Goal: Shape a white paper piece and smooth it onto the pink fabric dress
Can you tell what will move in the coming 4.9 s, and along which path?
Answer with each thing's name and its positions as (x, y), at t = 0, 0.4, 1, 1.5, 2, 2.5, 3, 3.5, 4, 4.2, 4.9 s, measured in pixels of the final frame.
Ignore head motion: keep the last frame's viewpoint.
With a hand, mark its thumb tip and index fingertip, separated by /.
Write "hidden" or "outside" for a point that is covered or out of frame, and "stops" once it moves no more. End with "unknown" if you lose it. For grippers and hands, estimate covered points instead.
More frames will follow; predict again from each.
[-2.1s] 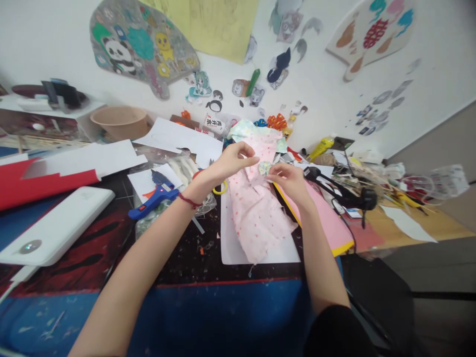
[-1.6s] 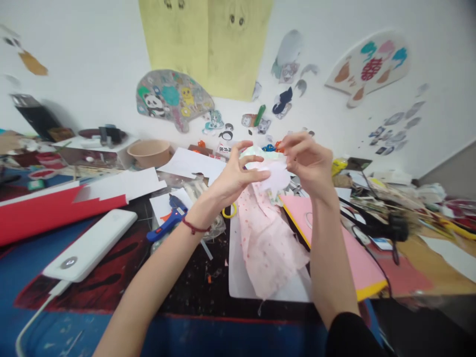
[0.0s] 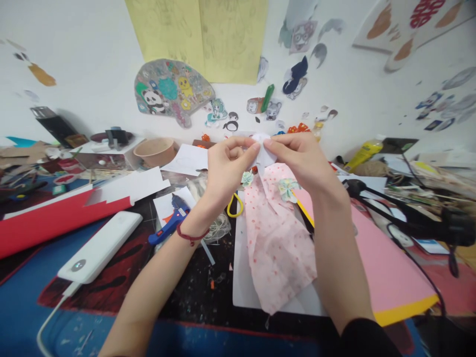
left hand: (261, 145)/(258, 150) (261, 144)/(258, 149) (263, 144)/(258, 148) (262, 142)/(257, 147) (261, 142)/(257, 146) (262, 143)/(257, 147) (262, 141)/(257, 148) (260, 143)/(255, 147) (262, 143)/(256, 145) (260, 140)/(253, 146) (252, 137)/(248, 146)
right hand: (261, 141)/(283, 164) (263, 143)/(279, 164) (263, 142)/(275, 164) (262, 140)/(274, 163) (261, 139)/(271, 163) (261, 139)/(275, 163) (261, 141)/(275, 164) (259, 142)/(273, 166) (262, 146)/(262, 162) (254, 156)/(264, 169) (244, 168)/(252, 171)

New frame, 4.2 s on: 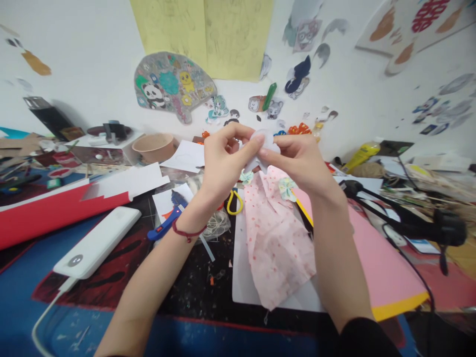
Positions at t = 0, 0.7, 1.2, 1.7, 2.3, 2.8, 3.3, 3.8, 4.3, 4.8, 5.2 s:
small white paper cutout with pink fabric face: (263, 148) (259, 149) (258, 151) (257, 146) (260, 140) (261, 136) (262, 133) (271, 118) (270, 119) (273, 123) (272, 123)
left hand: (266, 137)/(258, 143) (257, 133)/(253, 142) (265, 132)/(254, 148) (258, 120)/(249, 149) (256, 126)/(246, 139) (260, 119)/(247, 135) (256, 115)/(246, 128) (278, 138)/(262, 144) (278, 142)/(264, 142) (275, 140)/(269, 148) (276, 139)/(264, 151)
right hand: (260, 152)/(268, 166) (249, 164)/(256, 167) (249, 166)/(258, 170) (256, 160)/(256, 160) (267, 164)/(261, 161) (268, 149)/(266, 160) (263, 148)/(267, 156) (272, 142)/(274, 140) (282, 141)/(277, 146) (284, 143)/(276, 154) (285, 144)/(274, 154)

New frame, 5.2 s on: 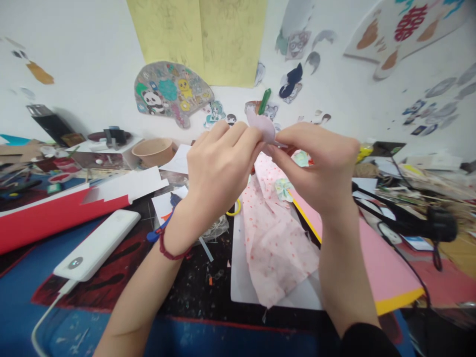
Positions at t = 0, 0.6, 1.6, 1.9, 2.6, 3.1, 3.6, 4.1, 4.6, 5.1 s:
small white paper cutout with pink fabric face: (262, 127) (263, 127) (264, 128) (260, 129) (283, 128) (272, 137) (256, 143) (256, 153) (259, 155) (263, 145)
left hand: (266, 141)/(257, 152) (268, 142)/(261, 152) (264, 140)/(257, 153) (263, 142)/(256, 151) (221, 127)/(225, 133) (223, 190)/(219, 197) (249, 155)/(245, 150) (269, 155)/(258, 151) (267, 158)/(257, 151) (256, 142)/(246, 151)
right hand: (275, 145)/(265, 155) (275, 146)/(266, 154) (275, 144)/(273, 151) (273, 145)/(268, 156) (291, 140)/(293, 137) (283, 146)/(284, 140) (266, 153)/(266, 148) (260, 155)/(260, 156) (269, 150)/(270, 161) (278, 141)/(274, 148)

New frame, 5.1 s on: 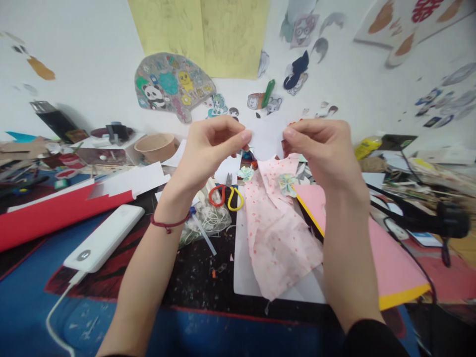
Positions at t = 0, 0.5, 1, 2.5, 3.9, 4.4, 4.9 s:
small white paper cutout with pink fabric face: (266, 138) (257, 127) (263, 131) (300, 228) (307, 244) (323, 234) (286, 214)
pink dotted fabric dress: (277, 220) (277, 220) (277, 220) (283, 196) (278, 198) (275, 201) (273, 202)
left hand: (259, 134)/(249, 145) (246, 128)/(235, 142) (254, 135)/(246, 126) (251, 256)/(265, 250) (270, 234)/(269, 237) (338, 321)/(339, 308) outside/(342, 326)
right hand: (283, 133)/(279, 141) (258, 149)/(257, 149) (270, 133)/(279, 136) (314, 223)/(310, 226) (323, 239)/(318, 245) (330, 226)/(325, 233) (291, 214)/(291, 212)

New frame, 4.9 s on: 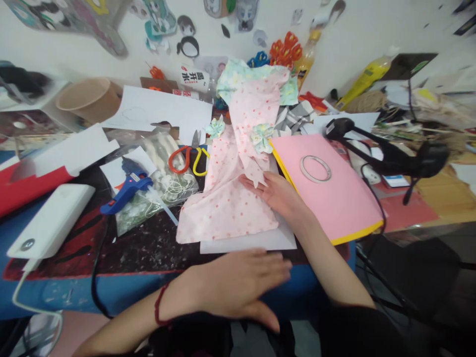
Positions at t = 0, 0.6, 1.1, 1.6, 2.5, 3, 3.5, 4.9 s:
small white paper cutout with pink fabric face: (255, 174) (258, 170) (258, 169) (260, 168) (263, 169) (268, 170) (271, 174) (254, 195)
left hand: (280, 330)/(293, 269) (271, 243)/(257, 206) (283, 342)/(312, 312) (266, 237)/(251, 201) (297, 303)/(307, 257) (263, 252)/(271, 246) (242, 224)/(243, 208) (233, 249)/(240, 240)
right hand: (260, 174)/(260, 172) (262, 172)/(255, 168) (262, 171)/(256, 168) (266, 172)/(258, 172) (267, 174)/(256, 172) (272, 175)/(261, 171) (276, 175)/(267, 172) (265, 187)/(267, 194)

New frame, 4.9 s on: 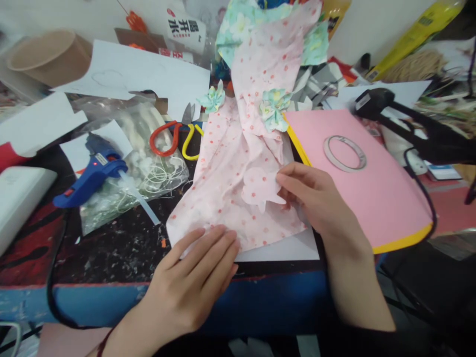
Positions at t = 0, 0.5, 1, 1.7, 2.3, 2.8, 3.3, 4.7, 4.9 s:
small white paper cutout with pink fabric face: (261, 187) (257, 203) (258, 200) (246, 210) (243, 215) (253, 220) (258, 214) (257, 204) (257, 204)
pink dotted fabric dress: (244, 145) (242, 150) (242, 150) (240, 148) (235, 149) (237, 149) (241, 148) stops
left hand: (230, 261)/(240, 249) (230, 268)/(249, 249) (230, 267)/(249, 250) (235, 263)/(246, 250) (237, 257)/(247, 245) (250, 245)/(248, 218) (248, 247)/(251, 224) (240, 264)/(238, 239) (215, 276)/(228, 253)
right hand: (277, 176)/(280, 185) (270, 195)/(270, 198) (273, 192)/(276, 204) (256, 231)/(241, 207) (258, 228)/(244, 209) (279, 222)/(266, 212) (272, 218)/(269, 190) (274, 242)/(273, 206) (293, 239)/(274, 232)

